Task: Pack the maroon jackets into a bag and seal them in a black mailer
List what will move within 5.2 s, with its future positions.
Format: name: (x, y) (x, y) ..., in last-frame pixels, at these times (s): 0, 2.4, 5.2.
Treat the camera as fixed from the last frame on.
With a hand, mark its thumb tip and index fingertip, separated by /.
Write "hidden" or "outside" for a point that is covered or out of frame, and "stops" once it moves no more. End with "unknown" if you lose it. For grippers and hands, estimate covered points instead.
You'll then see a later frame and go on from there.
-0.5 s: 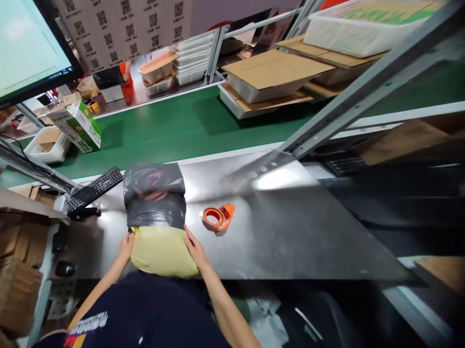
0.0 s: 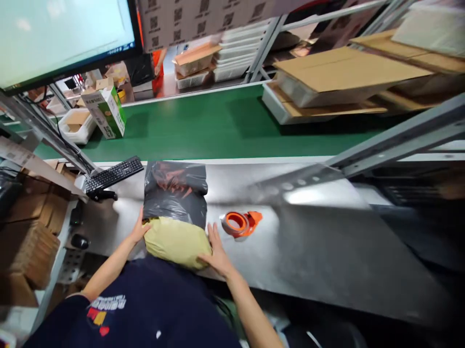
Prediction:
yellow-green bag of clothes: (177, 243) (170, 189) (167, 176)
black plastic mailer: (175, 193) (161, 216) (160, 204)
left hand: (152, 221)/(151, 214) (140, 182)/(136, 190) unknown
right hand: (193, 248)/(200, 225) (208, 183)/(201, 190) (206, 181)/(199, 182)

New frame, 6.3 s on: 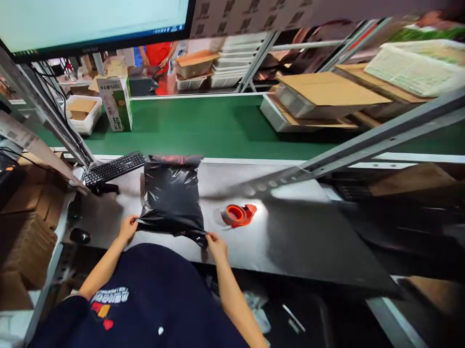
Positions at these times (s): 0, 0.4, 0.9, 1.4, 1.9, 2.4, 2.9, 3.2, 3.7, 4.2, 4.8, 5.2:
left hand: (136, 222)/(139, 218) (169, 189)/(169, 177) (169, 195)/(169, 183) (139, 239)/(136, 234) (134, 243)/(132, 245) (134, 240)/(129, 243) (139, 241)/(138, 224) (138, 244)/(142, 231) (131, 233)/(144, 233) (137, 233)/(147, 223) (143, 225)/(154, 227) (185, 232)/(196, 221)
right hand: (210, 233)/(207, 233) (174, 191)/(176, 181) (171, 195)/(173, 185) (162, 255)/(158, 254) (134, 239)/(132, 237) (199, 258)/(200, 266) (262, 322)/(266, 327) (268, 318)/(269, 316) (208, 245)/(191, 242) (215, 241)/(205, 229) (221, 252)/(207, 251) (194, 252)/(188, 246)

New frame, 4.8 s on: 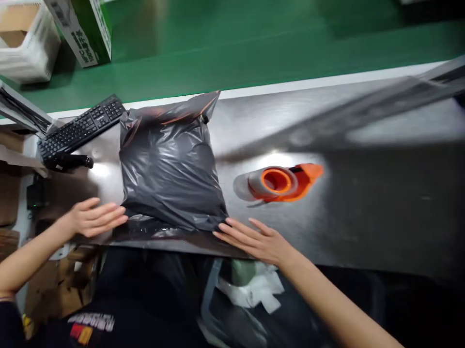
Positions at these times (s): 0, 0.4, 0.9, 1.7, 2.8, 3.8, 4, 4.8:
black plastic mailer: (171, 169) (173, 167) (179, 168) (165, 163) (153, 158) (172, 164) (174, 160) (160, 166)
left hand: (112, 216)/(127, 219) (181, 218)/(200, 200) (175, 222)/(197, 208) (117, 231)/(127, 221) (111, 193)/(112, 188) (162, 203)/(161, 189) (163, 205)/(162, 190) (167, 182)/(158, 156)
right hand: (239, 233)/(216, 236) (196, 248)/(184, 243) (187, 245)/(176, 244) (182, 231)/(175, 229) (173, 204)/(185, 197) (218, 204)/(210, 213) (226, 202)/(217, 200) (176, 180)/(181, 161)

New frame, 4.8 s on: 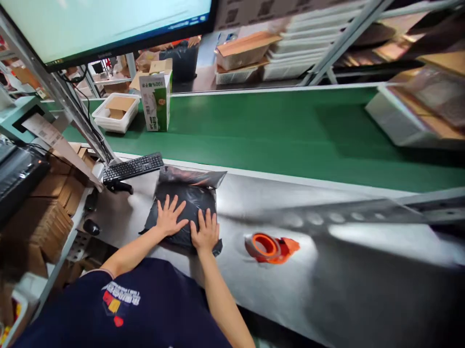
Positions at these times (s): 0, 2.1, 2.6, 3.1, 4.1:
black plastic mailer: (185, 208) (175, 198) (175, 198) (184, 206) (178, 204)
white shipping label: hidden (47, 138) (50, 137) (104, 145) (183, 198)
left hand: (186, 220)/(184, 201) (33, 131)/(37, 129) (28, 127)/(35, 126) (109, 158)/(109, 160) (173, 212)/(180, 205)

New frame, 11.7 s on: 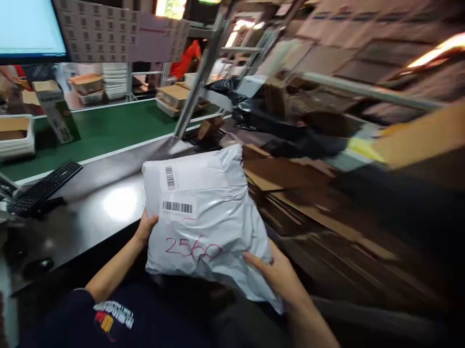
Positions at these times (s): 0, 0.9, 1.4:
white parcel marked 2560: (203, 220) (111, 173) (120, 160)
left hand: (156, 213)/(157, 200) (121, 183)/(114, 174) (131, 161)/(119, 158)
right hand: (239, 247)/(240, 228) (125, 184)/(128, 176) (142, 214)/(141, 206)

